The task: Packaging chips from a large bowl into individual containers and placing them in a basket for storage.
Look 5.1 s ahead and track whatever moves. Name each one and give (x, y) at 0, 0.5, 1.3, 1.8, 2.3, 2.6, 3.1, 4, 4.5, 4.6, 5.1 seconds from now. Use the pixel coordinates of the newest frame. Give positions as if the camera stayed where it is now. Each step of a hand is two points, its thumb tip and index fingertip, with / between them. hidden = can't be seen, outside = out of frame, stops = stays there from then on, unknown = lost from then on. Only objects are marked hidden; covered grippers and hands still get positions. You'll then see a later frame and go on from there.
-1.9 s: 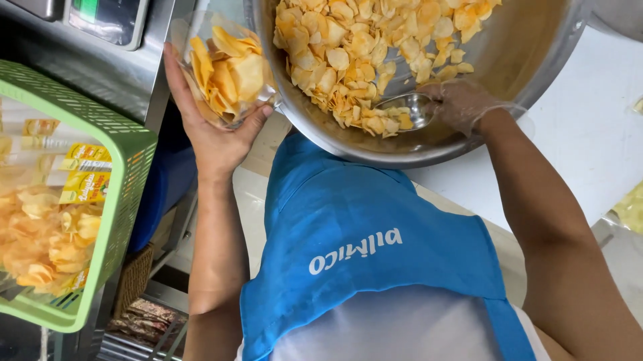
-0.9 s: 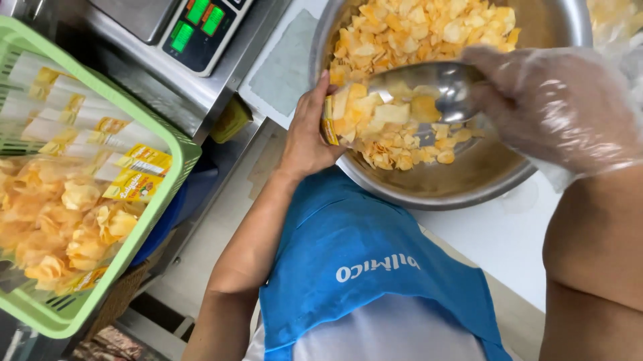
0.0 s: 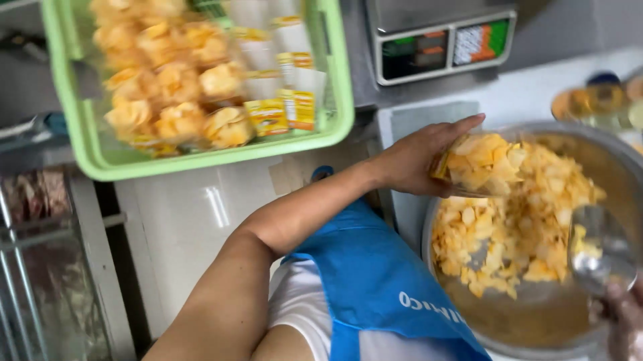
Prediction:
metal scoop: (600, 249) (554, 222) (499, 212) (488, 202) (483, 204) (484, 203) (485, 204) (527, 273) (558, 343) (578, 359) outside
clear chip bag with yellow label: (480, 163) (333, 78) outside outside outside outside hidden hidden hidden hidden hidden
clear chip bag with yellow label: (265, 112) (265, 112) (265, 112) (265, 112) (265, 112) (265, 112) (265, 112) (249, 109) (261, 66) (286, 90) (407, 177)
right hand: (610, 281)/(608, 270) (560, 253)/(563, 238) (501, 243)/(513, 227) (489, 232)/(502, 217) (484, 233)/(497, 216) (486, 234)/(499, 219) (488, 233)/(496, 220) (525, 295)/(521, 293) (549, 339)/(542, 347) (558, 360)/outside outside

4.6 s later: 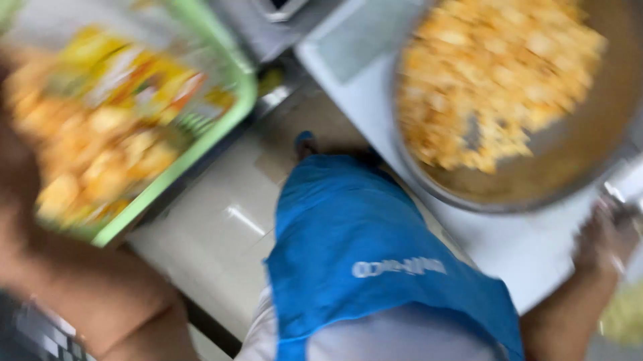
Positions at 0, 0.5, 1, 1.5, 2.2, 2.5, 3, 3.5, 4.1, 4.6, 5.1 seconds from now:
metal scoop: (623, 187) (613, 219) (620, 176) (635, 88) (568, 65) (546, 123) (502, 110) (460, 139) (612, 106) (607, 81) (546, 111)
clear chip bag with yellow label: (151, 82) (341, 101) (488, 138) (474, 143) (443, 143) (415, 84) (401, 80) (410, 94) (474, 85) (477, 92) (460, 56)
clear plastic cup: hidden (546, 212) outside (547, 128) (500, 118) (443, 35) (414, 22) (433, 42) (517, 73) (518, 81) (484, 30)
left hand: outside/(5, 58) (302, 76)/(309, 85) (497, 125)/(518, 132) (499, 122)/(512, 124) (483, 164)/(513, 72) (446, 84)/outside (428, 70)/outside (442, 86)/outside (495, 117)/(526, 18) (502, 118)/(521, 34) (485, 85)/outside
right hand: (602, 198)/(600, 205) (570, 218)/(572, 231) outside (574, 124)/(587, 111) (527, 109)/(522, 102) (561, 138)/(562, 142) (509, 124)/(517, 117) (473, 147)/(467, 128) outside/(635, 102) outside (567, 120)/(568, 132)

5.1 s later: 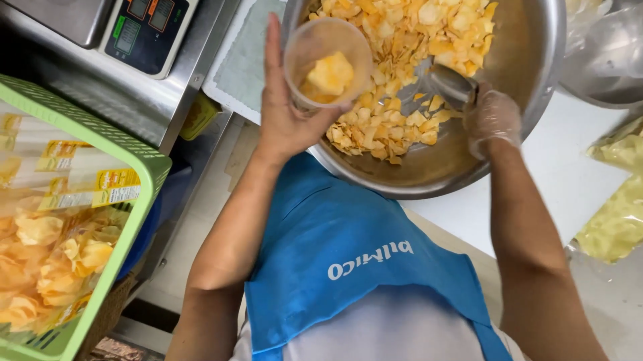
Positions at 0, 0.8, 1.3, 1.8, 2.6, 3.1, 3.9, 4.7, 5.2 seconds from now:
metal scoop: (450, 84) (396, 108) (470, 47) (476, 25) (417, 4) (311, 18) (335, 6) outside outside
clear chip bag with yellow label: (323, 85) (313, 85) (383, 77) (388, 63) (364, 97) (281, 103) (285, 95) (281, 85) (284, 46)
clear plastic cup: (327, 63) (315, 64) (406, 60) (407, 48) (387, 86) (300, 80) (313, 71) (314, 59) (367, 40)
left hand: (353, 108)/(272, 26) (337, 104)/(259, 29) (405, 98)/(380, 13) (411, 84)/outside (372, 120)/(359, 35) (311, 118)/(241, 39) (308, 114)/(246, 54) (303, 106)/(244, 46) (295, 78)/(239, 10)
right hand: (470, 89)/(477, 98) (427, 128)/(424, 101) (523, 31)/(541, 50) (542, 10)/outside (407, 78)/(412, 48) (319, 57)/(315, 49) (342, 62)/(337, 64) (348, 55)/(347, 62) (401, 38)/(408, 16)

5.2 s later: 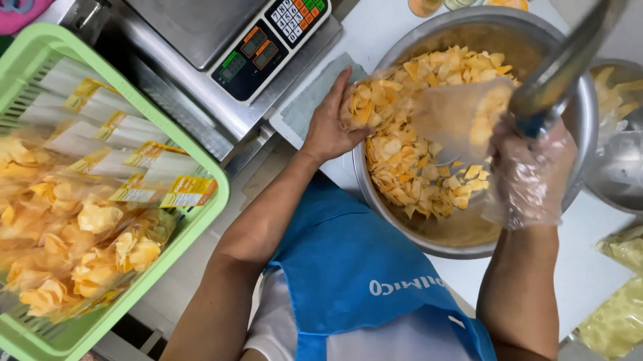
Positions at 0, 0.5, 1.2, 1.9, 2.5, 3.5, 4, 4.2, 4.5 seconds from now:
metal scoop: (563, 65) (566, 164) (528, 165) (559, 234) (575, 269) (445, 179) (515, 157) (475, 134) (526, 129)
clear chip bag with yellow label: (374, 102) outside outside outside (302, 26) (357, 126) (392, 136) (416, 144) (398, 137)
clear plastic cup: (462, 118) (493, 166) (466, 151) (570, 229) (526, 253) stops
left hand: (374, 129)/(347, 67) outside outside outside (310, 36)/(291, 11) (367, 155)/(338, 99) (385, 157)/(376, 102) (411, 168)/(403, 103) (398, 162)/(382, 100)
right hand: (496, 124)/(504, 109) (508, 186)/(516, 184) (487, 182)/(490, 183) (552, 272)/(555, 266) (539, 270)/(547, 268) (455, 188)/(446, 187) (548, 177)/(539, 169) (530, 142)/(551, 118) (563, 145)/(570, 133)

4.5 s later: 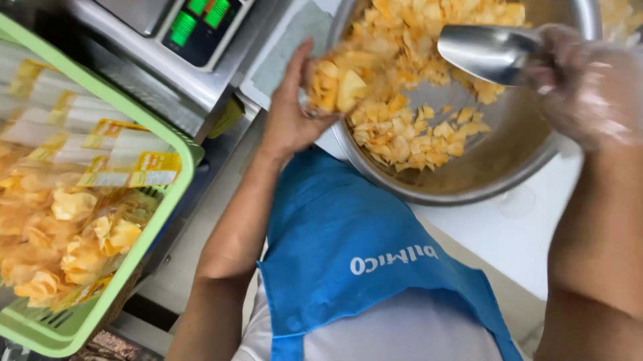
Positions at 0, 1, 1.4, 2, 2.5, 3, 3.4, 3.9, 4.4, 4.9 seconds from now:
metal scoop: (488, 54) (449, 138) (489, 122) (506, 17) (454, 46) (424, 63) (447, 79) (449, 71) (465, 93) (439, 118)
clear chip bag with yellow label: (340, 82) (332, 79) (338, 80) (365, 66) (381, 43) outside outside outside outside outside
left hand: (347, 113)/(310, 40) (342, 110)/(302, 43) (348, 110)/(309, 42) (360, 106)/(328, 25) (388, 89)/outside outside outside outside outside outside
right hand: (530, 65)/(539, 50) (472, 137)/(469, 141) (516, 133)/(510, 130) outside/(560, 1) (394, 85)/(389, 66) (428, 91)/(428, 94) (445, 105)/(446, 104) (445, 100)/(448, 94) (461, 116)/(463, 115) (464, 128)/(465, 128)

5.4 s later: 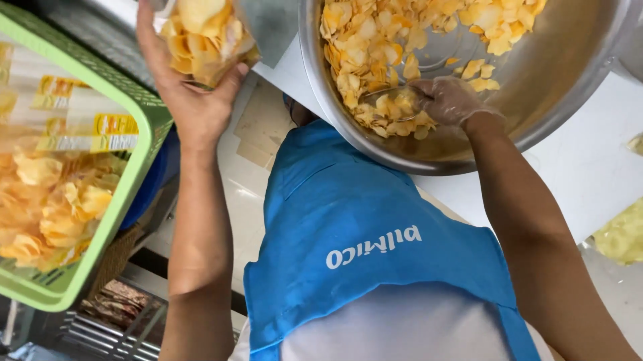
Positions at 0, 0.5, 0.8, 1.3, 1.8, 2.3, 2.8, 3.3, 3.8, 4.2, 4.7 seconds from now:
metal scoop: (394, 103) (465, 70) (416, 51) (445, 40) outside (422, 39) (421, 68) (327, 57) (64, 158) (68, 153) (74, 157)
clear chip bag with yellow label: (206, 38) (306, 90) (356, 92) (328, 80) (4, 158) (1, 165) (61, 166) (68, 176) (63, 191) (50, 192) (56, 201)
left hand: (242, 60)/(144, 4) (313, 106)/(260, 60) (363, 114)/(312, 56) (341, 122)/(292, 44) (95, 173)/outside (68, 164)/outside (91, 182)/(15, 170) (82, 186)/(85, 189) (54, 193)/(58, 186) (29, 189)/(19, 184) outside
right hand: (414, 100)/(407, 89) (506, 70)/(496, 53) (476, 25)/(492, 26) (493, 42)/(481, 4) (512, 26)/(545, 41) (445, 70)/(449, 71) (439, 95)/(447, 107) (355, 81)/(358, 68) (68, 134)/(69, 122) (67, 147)/(80, 140) (91, 160)/(96, 151)

